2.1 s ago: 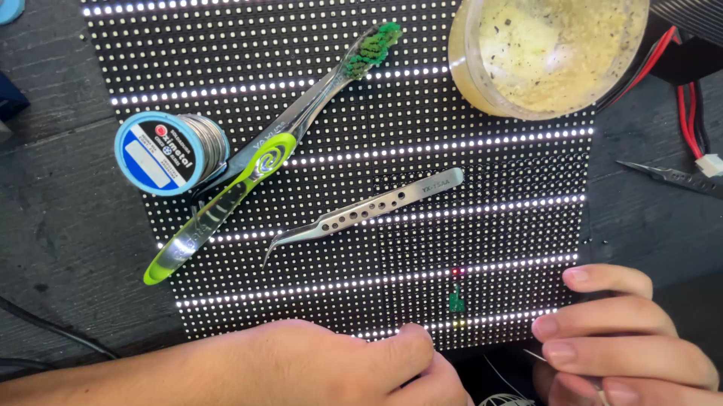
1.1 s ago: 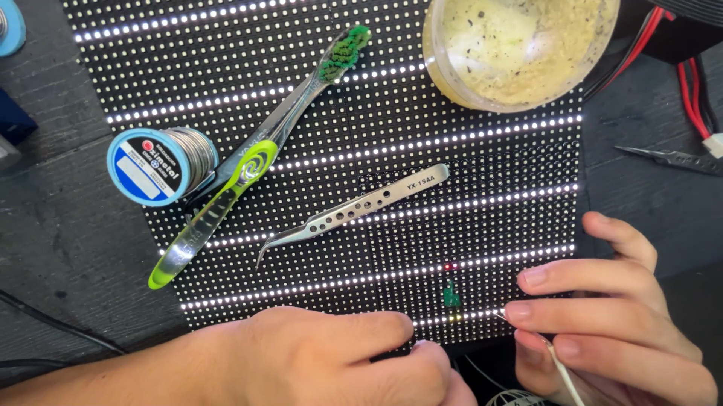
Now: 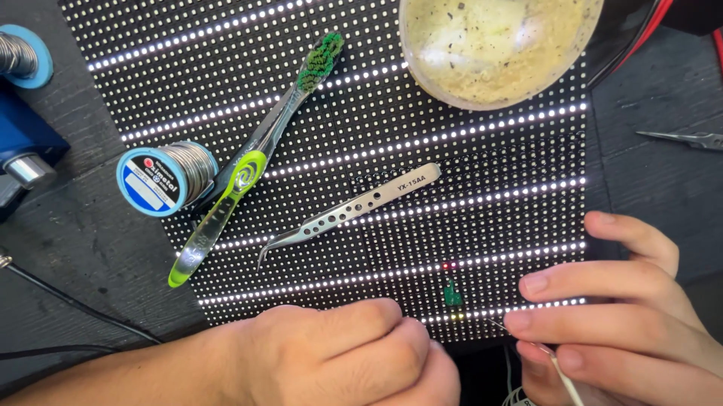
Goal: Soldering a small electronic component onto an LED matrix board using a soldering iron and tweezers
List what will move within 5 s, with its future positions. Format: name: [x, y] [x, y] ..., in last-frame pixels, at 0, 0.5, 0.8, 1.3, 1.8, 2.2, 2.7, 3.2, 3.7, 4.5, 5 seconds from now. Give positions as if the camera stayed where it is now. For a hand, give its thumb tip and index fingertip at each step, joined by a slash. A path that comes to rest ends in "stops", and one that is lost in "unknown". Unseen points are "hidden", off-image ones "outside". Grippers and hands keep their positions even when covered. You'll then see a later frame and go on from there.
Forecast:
curved metal tweezers with holes: [350, 210] [350, 210] [350, 210] [350, 210] [350, 210] [350, 210] [350, 210] [350, 210] [350, 210] [418, 184] [362, 367]
thin jumper wire with white-sleeved probes: [565, 378] [532, 374] [522, 376] [519, 376] [519, 374] [521, 374] [552, 390] outside outside [620, 151] [621, 119]
left hand: [422, 353]/[436, 351] [434, 375]/[437, 354] [408, 362]/[425, 338] [390, 364]/[393, 331] [401, 361]/[411, 326] [387, 365]/[394, 330] [407, 386]/[429, 357] outside unknown
right hand: [525, 354]/[522, 354] [495, 342]/[506, 343] [483, 327]/[486, 331] [477, 331]/[477, 337] [483, 332]/[477, 323] [482, 343]/[486, 340] [501, 354]/[514, 372] outside unknown

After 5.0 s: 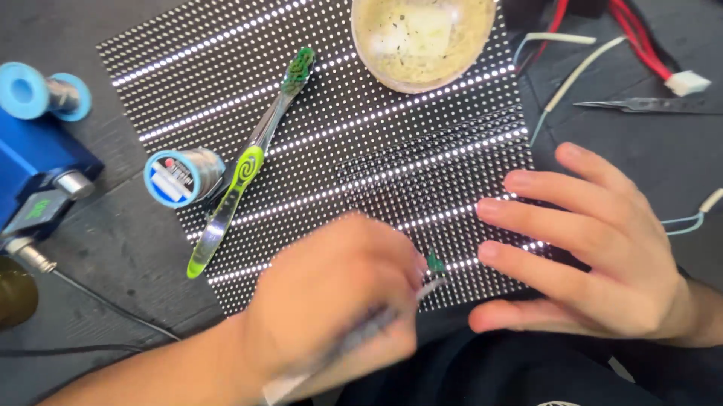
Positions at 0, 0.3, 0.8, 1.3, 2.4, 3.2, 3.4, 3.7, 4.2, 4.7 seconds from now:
curved metal tweezers with holes: [356, 336] [440, 299] [439, 301] [439, 294] stops
left hand: [422, 291]/[413, 309] [430, 300]/[407, 313] [431, 277]/[423, 281] [430, 262]/[405, 290] [420, 268]/[419, 261] [419, 269]/[419, 262] [421, 271]/[421, 260] [419, 269]/[419, 262] [422, 276]/[418, 264] [424, 274]/[423, 260]
right hand: [475, 326]/[486, 249] [479, 286]/[483, 219] [496, 273]/[485, 215] [483, 269]/[479, 210] [479, 272]/[474, 213] stops

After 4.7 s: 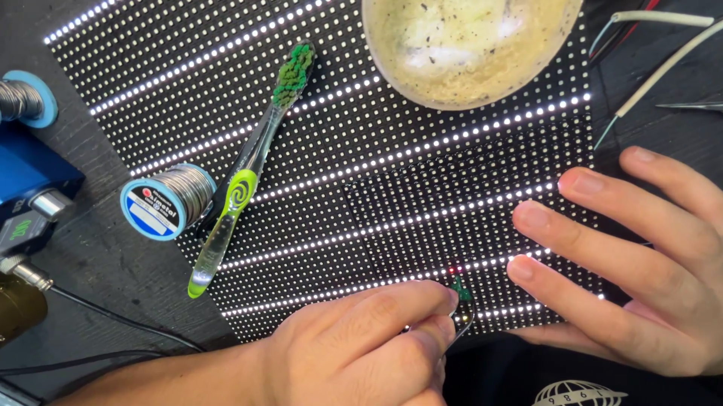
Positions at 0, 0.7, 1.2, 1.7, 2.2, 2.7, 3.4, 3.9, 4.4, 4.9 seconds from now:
left hand: [448, 360]/[445, 326] [447, 354]/[446, 329] [446, 356]/[443, 331] [448, 362]/[444, 331] [445, 376]/[445, 328] [446, 379]/[446, 331] [446, 375]/[443, 330] [444, 382]/[443, 333] [451, 367]/[446, 333] [450, 378]/[445, 334]

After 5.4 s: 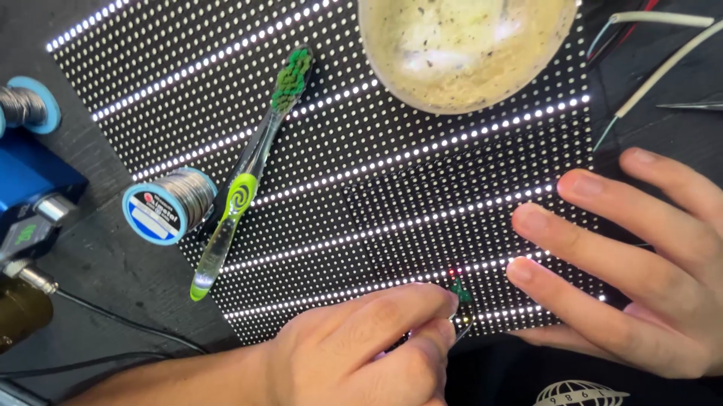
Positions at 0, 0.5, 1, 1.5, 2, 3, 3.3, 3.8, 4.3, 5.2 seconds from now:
curved metal tweezers with holes: [462, 335] [465, 330] [462, 334] [464, 331] [461, 334] [354, 252] [402, 221] hidden hidden hidden
thin jumper wire with white-sleeved probes: [625, 107] [625, 107] [625, 107] [625, 107] [625, 107] [625, 107] [625, 107] [625, 107] [634, 240] [710, 384]
left hand: [447, 367]/[442, 335] [450, 372]/[444, 335] [442, 339]/[440, 339] [448, 373]/[442, 335] [447, 372]/[438, 342] [435, 388]/[346, 369] [429, 383]/[384, 360] unknown
right hand: [518, 335]/[516, 270] [517, 328]/[517, 267] [516, 331]/[518, 266] [516, 333]/[517, 268] [515, 336]/[515, 268] [520, 391]/[567, 318] outside outside unknown

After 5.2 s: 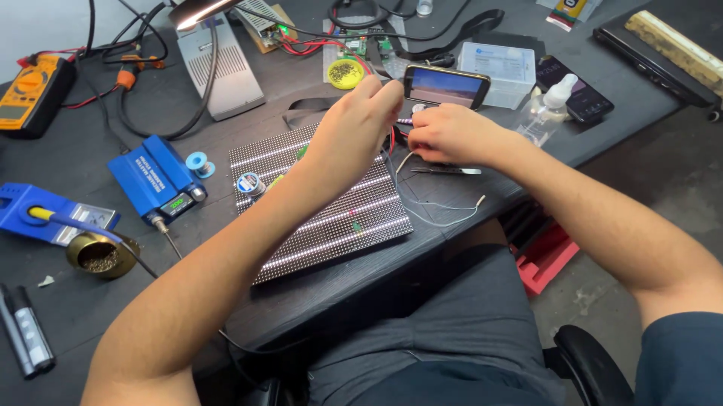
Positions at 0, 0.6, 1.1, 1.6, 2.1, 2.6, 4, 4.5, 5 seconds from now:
thin jumper wire with white-sleeved probes: [407, 194] [497, 139] [395, 307] [375, 287] [372, 305] [370, 310] [399, 295] [393, 300] [373, 308]
left hand: [389, 113]/[391, 115] [343, 153]/[366, 150] [323, 160]/[332, 156] [331, 176]/[338, 169] [326, 172]/[330, 170] stops
right hand: [418, 150]/[424, 147] [531, 123]/[582, 143] [517, 280]/[511, 254] [363, 191]/[370, 189] [366, 204]/[367, 201] [368, 208]/[367, 201] [364, 212]/[361, 200] [364, 210]/[361, 202] [357, 204]/[355, 206]

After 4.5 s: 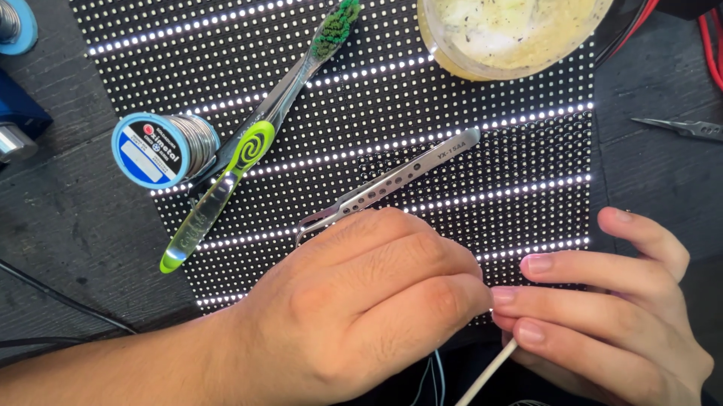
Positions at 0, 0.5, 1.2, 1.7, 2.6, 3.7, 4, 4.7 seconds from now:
thin jumper wire with white-sleeved probes: [480, 381] [435, 386] [439, 356] [438, 365] [429, 374] [425, 374] stops
left hand: [463, 297]/[482, 289] [456, 295]/[472, 290] [465, 298]/[467, 291] [449, 292]/[452, 293] [423, 271]/[402, 305] [402, 263]/[397, 306] stops
right hand: [518, 337]/[523, 324] [510, 336]/[498, 325] [512, 333]/[496, 322] [512, 335]/[490, 321] [487, 331]/[480, 320] [476, 330]/[474, 320] stops

